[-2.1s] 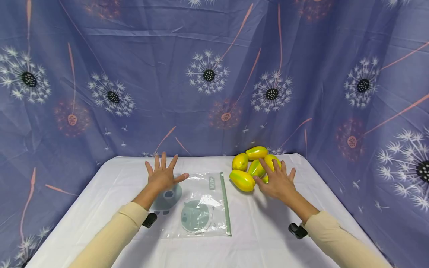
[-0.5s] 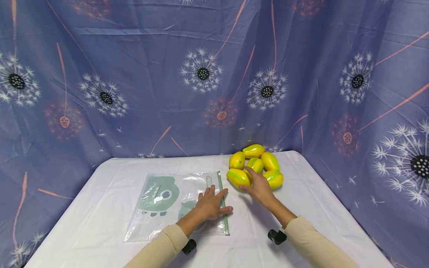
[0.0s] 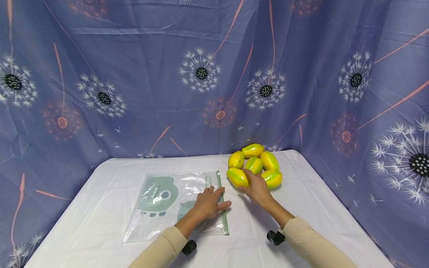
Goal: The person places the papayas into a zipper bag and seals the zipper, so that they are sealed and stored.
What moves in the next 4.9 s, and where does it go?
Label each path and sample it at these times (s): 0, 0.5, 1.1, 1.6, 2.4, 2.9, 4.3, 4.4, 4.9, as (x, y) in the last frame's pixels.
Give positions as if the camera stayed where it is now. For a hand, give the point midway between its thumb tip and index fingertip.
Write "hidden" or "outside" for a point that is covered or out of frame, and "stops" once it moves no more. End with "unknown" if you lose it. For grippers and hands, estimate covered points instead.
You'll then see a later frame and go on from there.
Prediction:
yellow-green papaya: (238, 178) (238, 178) (236, 178) (236, 178) (234, 173) (227, 172) (221, 178) (220, 177) (215, 176)
left hand: (227, 198) (225, 197) (220, 196) (219, 198) (212, 187) (210, 184) (204, 182) stops
right hand: (242, 180) (242, 180) (241, 180) (242, 180) (238, 172) (232, 169) (224, 174) (222, 173) (218, 174)

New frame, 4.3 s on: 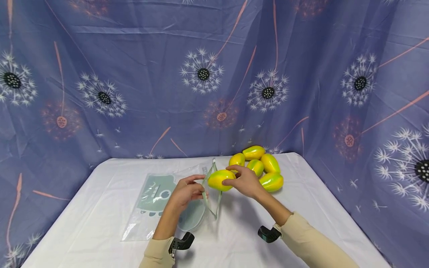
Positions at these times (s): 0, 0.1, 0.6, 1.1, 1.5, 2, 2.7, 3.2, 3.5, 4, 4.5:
yellow-green papaya: (222, 180) (221, 179) (216, 179) (211, 181) (210, 183) (208, 184) (206, 190) stops
right hand: (224, 177) (223, 176) (219, 177) (213, 181) (210, 182) (211, 184) (212, 183) (220, 178) (229, 174) (247, 168) (266, 167)

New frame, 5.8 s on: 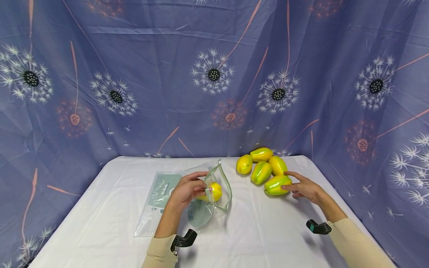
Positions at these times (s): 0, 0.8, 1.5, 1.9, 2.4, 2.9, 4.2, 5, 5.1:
yellow-green papaya: (278, 185) (279, 186) (278, 186) (271, 182) (258, 180) (245, 182) (228, 194) (223, 198) (223, 198)
right hand: (286, 181) (286, 183) (284, 183) (277, 180) (262, 178) (248, 179) (230, 190) (226, 194) (226, 194)

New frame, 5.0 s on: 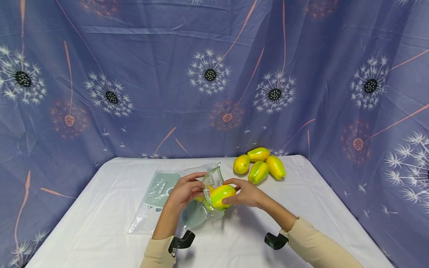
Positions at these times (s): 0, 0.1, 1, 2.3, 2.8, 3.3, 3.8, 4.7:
yellow-green papaya: (221, 198) (221, 198) (216, 201) (208, 204) (205, 205) stops
right hand: (223, 194) (224, 194) (224, 195) (217, 200) (216, 202) (219, 197) (232, 183) (258, 169)

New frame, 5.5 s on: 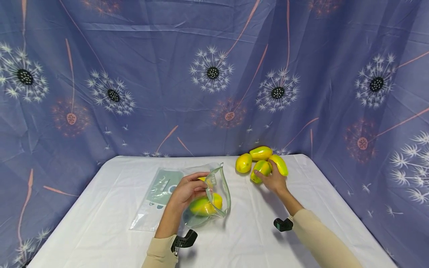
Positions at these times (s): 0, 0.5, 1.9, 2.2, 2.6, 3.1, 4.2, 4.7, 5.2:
yellow-green papaya: (261, 171) (260, 171) (260, 172) (260, 173) (259, 171) (256, 171) (240, 178) (235, 180) (229, 185)
right hand: (265, 166) (263, 165) (262, 168) (263, 169) (262, 168) (257, 167) (242, 177) (238, 180) (231, 184)

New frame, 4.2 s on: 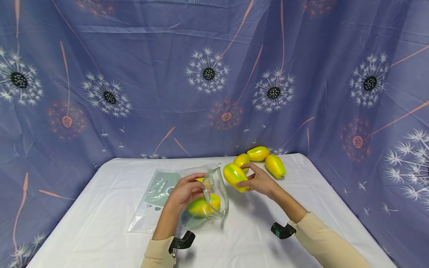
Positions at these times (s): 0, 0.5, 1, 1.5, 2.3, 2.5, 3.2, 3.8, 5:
yellow-green papaya: (237, 178) (232, 181) (226, 185) (222, 186) (220, 186) (220, 186) (216, 185) (213, 185) (210, 187)
right hand: (239, 177) (235, 180) (228, 184) (225, 186) (226, 187) (226, 186) (224, 185) (220, 184) (213, 187)

